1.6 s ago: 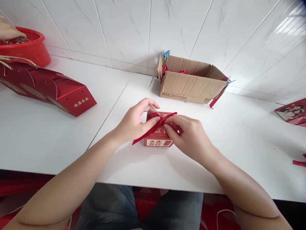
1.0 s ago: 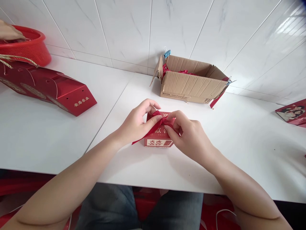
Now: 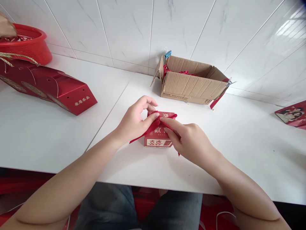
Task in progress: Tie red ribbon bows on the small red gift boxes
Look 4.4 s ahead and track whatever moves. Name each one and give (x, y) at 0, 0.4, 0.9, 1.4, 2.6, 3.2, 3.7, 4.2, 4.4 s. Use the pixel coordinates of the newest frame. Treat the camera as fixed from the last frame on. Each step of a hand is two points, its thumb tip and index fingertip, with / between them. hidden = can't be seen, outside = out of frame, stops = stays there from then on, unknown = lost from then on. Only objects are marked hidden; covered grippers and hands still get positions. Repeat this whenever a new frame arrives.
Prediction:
left hand: (158, 114)/(156, 108) (158, 115)/(156, 109) (156, 112)/(159, 115) (155, 113)/(162, 120) (154, 111)/(157, 109) (155, 111)/(156, 111) (154, 111)/(154, 111) (154, 112)/(152, 111) (154, 112)/(149, 111)
right hand: (170, 129)/(160, 120) (168, 131)/(160, 121) (169, 129)/(162, 116) (172, 120)/(162, 118) (177, 122)/(161, 118) (178, 127)/(160, 116) (180, 128)/(161, 120) (182, 130)/(161, 121) (182, 133)/(161, 124)

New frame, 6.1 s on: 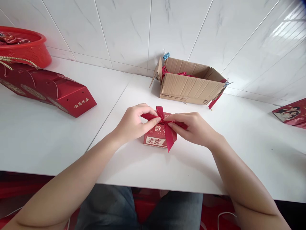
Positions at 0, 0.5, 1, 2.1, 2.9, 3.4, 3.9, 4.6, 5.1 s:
small red gift box with cream panel: (158, 134) (159, 133) (158, 133) (158, 132) (157, 132) (167, 131) (171, 131) (170, 131) (168, 131)
red satin ribbon: (163, 121) (161, 123) (160, 122) (160, 121) (160, 121) (167, 120) (170, 122) stops
left hand: (160, 118)/(157, 122) (153, 127)/(135, 134) (159, 113)/(156, 117) (154, 111)/(150, 117) (155, 111)/(148, 101) (163, 134)/(169, 138) (163, 135)/(170, 141) (159, 134)/(164, 139) (163, 124)/(157, 129)
right hand: (172, 124)/(163, 123) (171, 123)/(161, 122) (170, 125)/(160, 122) (170, 124)/(162, 116) (170, 119)/(168, 116) (170, 116)/(170, 112) (171, 111)/(172, 117) (172, 111)/(175, 115) (174, 120)/(182, 126)

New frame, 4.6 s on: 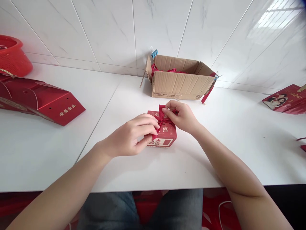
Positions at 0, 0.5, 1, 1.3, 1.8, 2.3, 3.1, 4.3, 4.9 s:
small red gift box with cream panel: (162, 131) (160, 131) (156, 134) (154, 135) (153, 136) (153, 136) (154, 137) (163, 134) (163, 135)
red satin ribbon: (162, 120) (161, 121) (157, 123) (155, 124) (155, 125) (154, 125) (155, 126) (163, 125) (166, 124)
left hand: (151, 135)/(156, 140) (153, 125)/(148, 131) (152, 119)/(148, 123) (151, 113)/(149, 114) (150, 113)/(147, 118) (148, 113)/(144, 119) (139, 102)/(132, 123) (155, 129)/(147, 137) (130, 97)/(132, 107)
right hand: (163, 110)/(167, 114) (165, 119)/(174, 124) (167, 124)/(158, 127) (165, 125)/(154, 124) (166, 128)/(155, 127) (167, 131)/(155, 135) (169, 109)/(166, 115) (162, 119)/(158, 110) (174, 147)/(160, 105)

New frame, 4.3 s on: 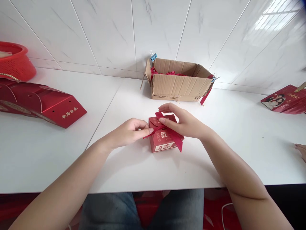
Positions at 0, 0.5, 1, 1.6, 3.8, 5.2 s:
small red gift box with cream panel: (163, 135) (163, 136) (195, 117) (219, 102) hidden hidden
red satin ribbon: (163, 127) (165, 126) (199, 107) (225, 93) hidden hidden
left hand: (155, 131)/(148, 138) (131, 100)/(133, 110) (137, 105)/(135, 109) (99, 100)/(68, 87) (150, 120)/(135, 91) (144, 111)/(130, 91)
right hand: (162, 121)/(158, 112) (173, 147)/(159, 108) unknown

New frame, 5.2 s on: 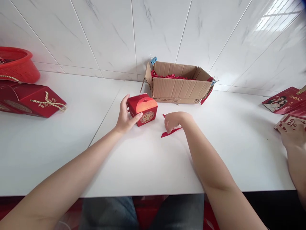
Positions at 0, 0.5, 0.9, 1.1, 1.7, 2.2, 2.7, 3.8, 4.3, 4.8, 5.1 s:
small red gift box with gold emblem: (143, 110) (143, 110) (143, 110) (145, 111) (148, 114) (151, 116) (151, 127) (152, 131) (153, 131) (153, 132) (155, 134)
red satin ribbon: (171, 131) (174, 132) (176, 121) (174, 123) (174, 125) (174, 125) (175, 129) (174, 131) (171, 132) (170, 131) (172, 129)
left hand: (143, 114)/(130, 95) (144, 114)/(130, 97) (146, 117)/(130, 99) (149, 120)/(132, 100) unknown
right hand: (170, 135)/(168, 131) (170, 139)/(170, 133) (166, 110)/(170, 109) (163, 106)/(166, 103) (161, 106)/(167, 103) (158, 109)/(159, 107) (156, 119)/(156, 117) (161, 123)/(156, 125) (157, 118)/(149, 117) (155, 117)/(147, 116) (153, 117)/(146, 117)

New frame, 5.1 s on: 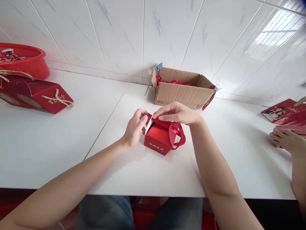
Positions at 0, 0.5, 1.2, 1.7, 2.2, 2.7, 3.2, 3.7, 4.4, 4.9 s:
red satin ribbon: (177, 132) (169, 126) (167, 128) (172, 125) (179, 121) (171, 123) (170, 127) (169, 124) (162, 123) (166, 93)
left hand: (147, 115)/(149, 118) (140, 105)/(141, 114) (145, 117)/(145, 101) (150, 123)/(153, 124) (151, 121)/(154, 122) (145, 122)/(145, 111) (151, 118)/(138, 139) (153, 117)/(148, 126) (151, 115)/(150, 120) (171, 83)/(174, 95)
right hand: (160, 119)/(152, 119) (151, 114)/(155, 116) (176, 136)/(180, 130) (180, 124)/(188, 123) (186, 119)/(198, 117) (190, 124)/(187, 115) (181, 139)/(177, 139) (175, 131)/(170, 127) (166, 119)/(171, 124) (177, 94)/(176, 101)

